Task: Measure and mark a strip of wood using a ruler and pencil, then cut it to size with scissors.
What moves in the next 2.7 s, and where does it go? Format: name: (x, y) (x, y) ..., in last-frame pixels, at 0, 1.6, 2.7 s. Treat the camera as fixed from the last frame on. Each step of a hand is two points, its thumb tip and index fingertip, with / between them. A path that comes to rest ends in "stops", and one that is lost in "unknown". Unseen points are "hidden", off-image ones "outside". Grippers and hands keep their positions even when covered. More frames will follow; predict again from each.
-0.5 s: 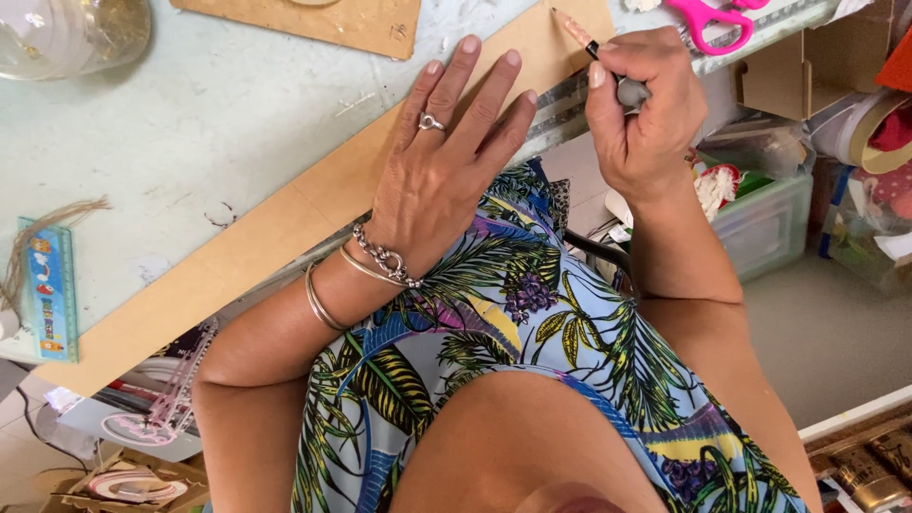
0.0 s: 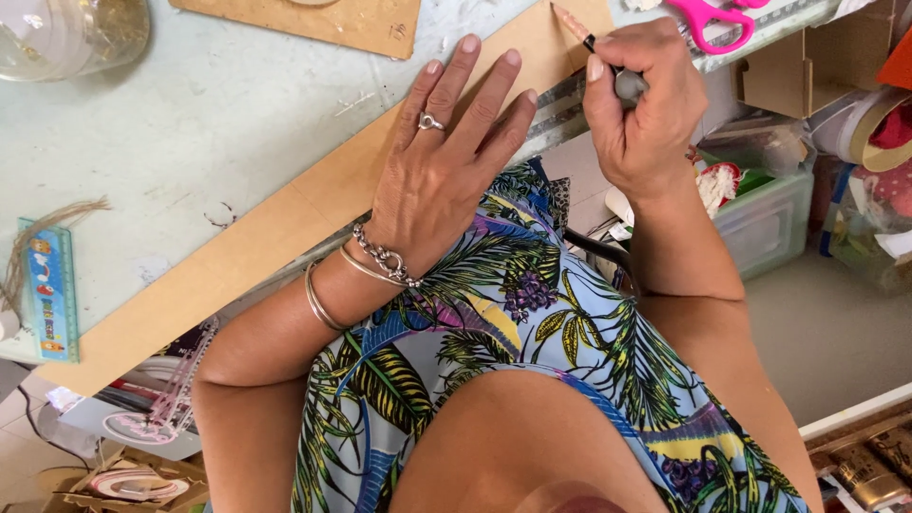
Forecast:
pencil with grey end: (594, 47) (680, 39) hidden
long tan wood strip: (325, 197) (315, 184) (302, 186)
left hand: (472, 121)/(533, 99) (458, 146)/(508, 119) (469, 128)/(516, 102)
right hand: (600, 57)/(606, 50) (652, 22)/outside (560, 41)/(516, 42)

